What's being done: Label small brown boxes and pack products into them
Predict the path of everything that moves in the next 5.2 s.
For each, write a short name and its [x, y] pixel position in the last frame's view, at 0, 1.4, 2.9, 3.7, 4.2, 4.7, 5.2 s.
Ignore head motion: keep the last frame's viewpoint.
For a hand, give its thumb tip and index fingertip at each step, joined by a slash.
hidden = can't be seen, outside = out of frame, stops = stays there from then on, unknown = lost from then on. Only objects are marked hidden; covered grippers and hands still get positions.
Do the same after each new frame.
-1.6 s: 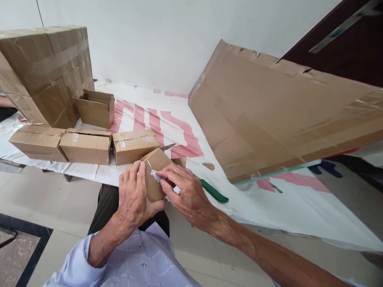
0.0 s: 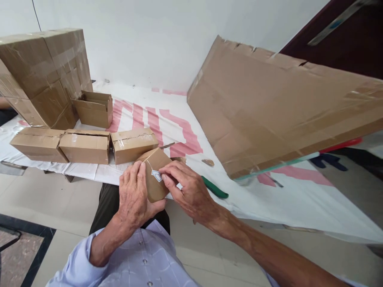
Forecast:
small brown cardboard box: [156, 174] [155, 175] [142, 172] [141, 169] [143, 171] [153, 172] [156, 174]
small white and blue label: [158, 176] [158, 176] [197, 153] [171, 157] [170, 159] hidden hidden
left hand: [158, 194]/[146, 163] [159, 197]/[147, 163] [144, 190]/[130, 157] [140, 188]/[127, 155] [140, 189]/[130, 155] [150, 196]/[145, 157] [155, 198]/[151, 160]
right hand: [164, 175]/[158, 179] [159, 172]/[162, 181] [200, 153]/[200, 157] [173, 161]/[171, 162] [170, 162]/[170, 159] [170, 165]/[161, 167] [158, 169]/[156, 175]

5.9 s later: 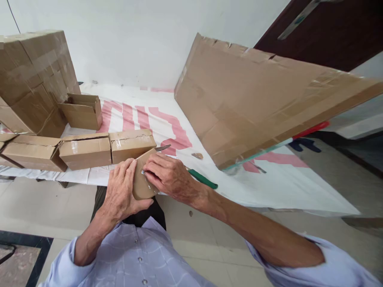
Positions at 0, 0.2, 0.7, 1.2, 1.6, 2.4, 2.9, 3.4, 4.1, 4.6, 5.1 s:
small brown cardboard box: [145, 175] [145, 175] [146, 174] [147, 175] [148, 175] [148, 175] [147, 174] [129, 169] [126, 171] [116, 176] [123, 172]
small white and blue label: [143, 171] [143, 172] [143, 172] [144, 173] [144, 173] [145, 172] [149, 174] [171, 157] [163, 160] [153, 163] [136, 168]
left hand: [147, 198]/[139, 160] [147, 198]/[139, 160] [147, 198]/[139, 161] [148, 198]/[141, 161] [149, 198]/[142, 161] [148, 199]/[140, 162] [146, 197]/[138, 160] [125, 189]/[112, 155] [123, 190]/[111, 157] [94, 197]/[87, 164] unknown
right hand: [146, 168]/[146, 175] [146, 170]/[146, 177] [146, 169]/[146, 175] [147, 169]/[146, 176] [149, 169]/[146, 176] [147, 168]/[147, 173] [153, 167]/[154, 175] [172, 158]/[172, 161] [164, 159]/[163, 160] [165, 159]/[164, 160] [139, 179]/[137, 172]

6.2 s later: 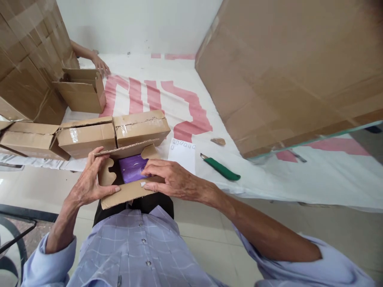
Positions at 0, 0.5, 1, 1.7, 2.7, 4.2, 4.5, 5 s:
small brown cardboard box: [129, 174] [131, 173] [129, 168] [126, 174] [131, 174] [129, 176] [130, 170] [129, 154]
purple tissue pack: [133, 169] [133, 169] [133, 169] [133, 169] [133, 169] [133, 169] [132, 170] [130, 157]
small white and blue label: [143, 184] [141, 169] [135, 166] [134, 170] [177, 141] [176, 146] [176, 146] hidden
left hand: [120, 187]/[112, 159] [121, 174]/[115, 156] [132, 166]/[133, 169] [132, 177]/[132, 176] [109, 180]/[101, 156] [110, 183]/[108, 161] [110, 205]/[99, 155] [116, 176]/[104, 138]
right hand: [143, 184]/[141, 180] [138, 169]/[143, 175] [134, 166]/[139, 174] [132, 168]/[134, 176] [178, 143]/[176, 146] [141, 167]/[138, 169] [140, 170]/[136, 169] [136, 154]/[135, 157]

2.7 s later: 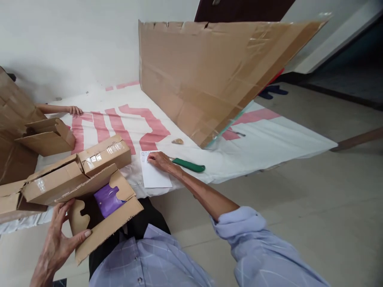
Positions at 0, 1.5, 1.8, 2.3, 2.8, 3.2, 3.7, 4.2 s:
small brown cardboard box: [105, 211] [100, 215] [100, 208] [99, 190] [102, 196] stops
purple tissue pack: [108, 199] [108, 199] [114, 202] [109, 188] [92, 176] [77, 168] [63, 137] [62, 133]
small white and blue label: [148, 158] [140, 168] [140, 168] hidden hidden hidden hidden hidden
left hand: [87, 225]/[75, 201] [86, 229]/[81, 204] [90, 255]/[72, 200] [94, 217]/[75, 181] [93, 219]/[71, 180] [60, 205]/[39, 159] unknown
right hand: [149, 160]/[149, 163] [113, 200]/[113, 202] [121, 200]/[118, 200] [112, 184]/[113, 188] [88, 166]/[94, 164] [61, 158]/[69, 157] [70, 133]/[67, 137] [65, 138]/[68, 127]

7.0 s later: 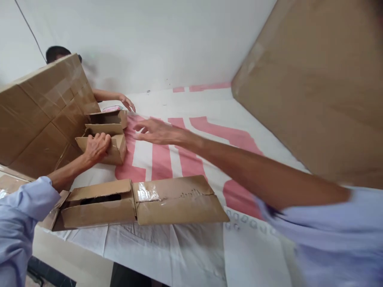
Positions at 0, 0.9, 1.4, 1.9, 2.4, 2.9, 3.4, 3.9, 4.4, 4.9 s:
small brown cardboard box: [103, 148] [86, 160] stops
small brown cardboard box: [177, 200] [164, 202] [171, 240] [164, 240] [175, 261] [170, 278] [170, 268] [168, 269] [173, 281] [165, 280]
left hand: [104, 152]/[108, 142] [104, 225]/[116, 192] outside/[130, 233] outside/[125, 223] outside/[126, 246] outside/[127, 258] outside/[119, 250] outside/[118, 278] outside/[123, 246] outside/[119, 240]

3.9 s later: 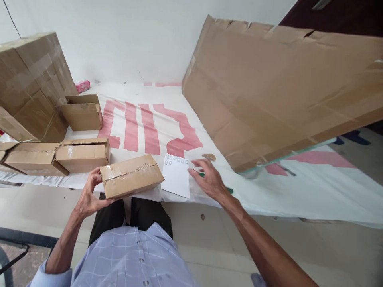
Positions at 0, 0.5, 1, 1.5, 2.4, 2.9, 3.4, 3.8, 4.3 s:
small brown cardboard box: [131, 176] [133, 177] [128, 174] [133, 185] [139, 175] stops
yellow snack box: hidden [130, 176] [130, 176] [131, 182] [144, 142] [119, 126] [113, 99] [110, 123] [95, 77]
left hand: [114, 198]/[102, 182] [113, 202]/[105, 166] [113, 207]/[103, 163] [124, 194]/[108, 162] [120, 167]/[111, 146] [101, 112]/[99, 98] [100, 115]/[95, 102] [101, 119]/[102, 121] [79, 93]/[70, 62]
right hand: [188, 170]/[188, 165] [151, 161]/[148, 157] [146, 186]/[147, 190] [140, 187]/[135, 178] [161, 131]/[158, 127] [126, 122]/[125, 114] [130, 103]/[134, 97] [115, 125]/[121, 124] [113, 100]/[121, 79]

